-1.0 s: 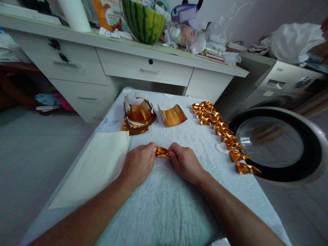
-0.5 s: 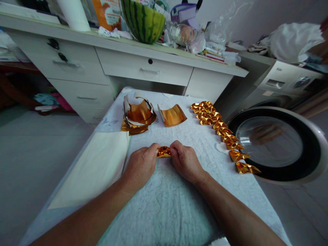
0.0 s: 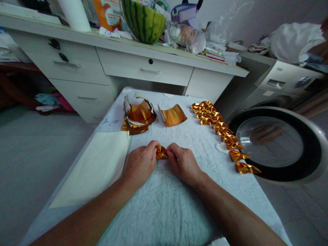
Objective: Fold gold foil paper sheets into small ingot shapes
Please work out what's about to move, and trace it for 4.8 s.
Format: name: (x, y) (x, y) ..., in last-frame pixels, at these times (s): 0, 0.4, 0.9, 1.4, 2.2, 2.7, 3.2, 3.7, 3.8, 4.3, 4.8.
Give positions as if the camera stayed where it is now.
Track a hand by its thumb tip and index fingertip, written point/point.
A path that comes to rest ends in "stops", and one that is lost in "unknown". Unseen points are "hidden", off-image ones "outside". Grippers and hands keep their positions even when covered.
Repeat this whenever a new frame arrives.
folded gold foil ingot: (162, 152) (165, 153) (163, 150) (163, 152) (165, 150) (168, 152) (171, 154) (170, 153) (169, 154) (170, 147) (169, 149)
left hand: (155, 150)/(158, 147) (158, 152)/(163, 149) (156, 148)/(159, 148) (156, 150)/(159, 150) (155, 148)/(158, 149) (157, 150)/(162, 150) (163, 155)/(161, 154) (163, 153)/(161, 153) (164, 153)/(160, 153) (160, 155)/(164, 157) (161, 158)/(165, 161)
right hand: (169, 153)/(167, 155) (173, 149)/(170, 152) (172, 150)/(170, 152) (170, 152)/(169, 154) (177, 159)/(166, 146) (176, 149)/(174, 149) (179, 151)/(176, 148) (178, 150)/(178, 150) (178, 151)/(178, 151) (178, 145)/(176, 140) (175, 146)/(176, 144)

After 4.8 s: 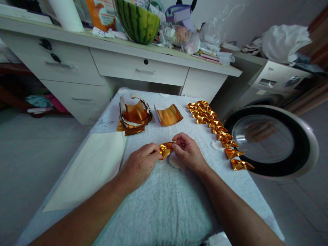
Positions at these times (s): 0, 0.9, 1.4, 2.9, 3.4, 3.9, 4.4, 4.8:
folded gold foil ingot: (166, 149) (214, 125) (215, 127) hidden hidden hidden hidden hidden
right hand: (171, 146)/(172, 143) (216, 127)/(213, 126) (216, 128)/(215, 126) (193, 132)/(196, 126) (183, 133)/(182, 130) (179, 120)/(178, 119) (180, 117)/(180, 120) (182, 116)/(181, 120)

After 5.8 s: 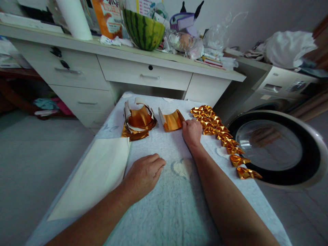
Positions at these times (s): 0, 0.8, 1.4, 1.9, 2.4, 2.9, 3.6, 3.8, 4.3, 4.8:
gold foil paper sheet: (172, 121) (173, 121) (173, 119) (178, 117) (178, 127) (174, 137) (174, 144) (173, 143) (170, 144) (173, 155)
left hand: (162, 167)/(164, 170) (162, 167)/(164, 170) (162, 167)/(165, 169) (161, 166)/(165, 167) (159, 158)/(159, 146) (156, 151)/(154, 142) (158, 153)/(159, 154) (161, 156)/(161, 150) (153, 149)/(152, 150) (155, 157)/(162, 152)
right hand: (185, 122)/(185, 125) (183, 124)/(182, 124) (181, 124)/(180, 126) (195, 119)/(197, 119) (200, 130)/(199, 130) (195, 132)/(197, 133) (194, 132)/(195, 133) (193, 132)/(195, 134) (191, 133)/(192, 135) (186, 150)/(183, 147)

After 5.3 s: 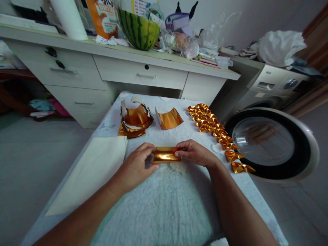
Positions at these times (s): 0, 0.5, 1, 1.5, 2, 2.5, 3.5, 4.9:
gold foil paper sheet: (166, 154) (164, 158) (165, 157) (165, 157) (165, 157) (164, 157) (164, 158) (159, 160)
left hand: (156, 164)/(159, 156) (155, 154)/(152, 139) (157, 153)/(154, 144) (157, 151)/(154, 149) (156, 151)/(156, 150) (155, 150)/(155, 149) (152, 152)/(153, 155) (151, 154)/(153, 157)
right hand: (173, 155)/(176, 159) (171, 156)/(174, 155) (170, 153)/(174, 153) (170, 152)/(174, 153) (170, 151)/(174, 153) (170, 152)/(175, 153) (169, 150)/(172, 153) (167, 152)/(164, 156)

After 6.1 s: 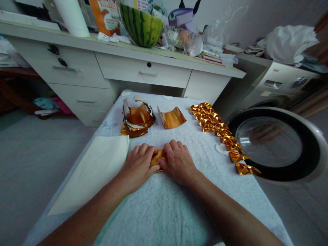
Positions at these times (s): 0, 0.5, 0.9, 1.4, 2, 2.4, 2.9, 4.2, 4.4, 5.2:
gold foil paper sheet: (159, 159) (159, 160) (159, 160) (161, 160) (161, 160) (163, 160) (165, 160) (165, 159) stops
left hand: (158, 164)/(156, 156) (159, 167)/(157, 157) (156, 164)/(158, 155) (156, 165)/(158, 162) (153, 170)/(158, 162) (152, 171)/(157, 163) (151, 171)/(158, 163) (161, 174)/(161, 169) (162, 171)/(161, 171) (158, 165)/(159, 169)
right hand: (159, 160)/(165, 153) (168, 158)/(165, 154) (164, 161)/(165, 154) (163, 165)/(165, 155) (154, 166)/(165, 156) (163, 168)/(166, 142) (178, 165)/(177, 138) (171, 169)/(170, 164) (170, 168)/(170, 165) (176, 161)/(175, 165)

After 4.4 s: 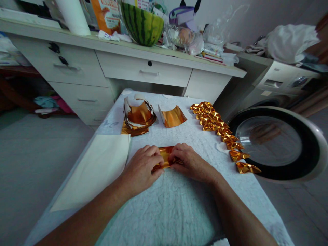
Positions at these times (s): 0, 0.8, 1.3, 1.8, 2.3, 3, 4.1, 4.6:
left hand: (163, 170)/(162, 169) (159, 164)/(160, 167) (159, 159)/(158, 164) (158, 159)/(155, 165) (157, 159)/(154, 165) (157, 159)/(153, 164) (154, 159)/(154, 162) (149, 161)/(153, 163)
right hand: (171, 166)/(171, 164) (177, 160)/(176, 164) (176, 156)/(178, 160) (175, 156)/(178, 160) (176, 155)/(177, 159) (175, 156)/(177, 159) (175, 156)/(173, 158) (163, 159)/(168, 158)

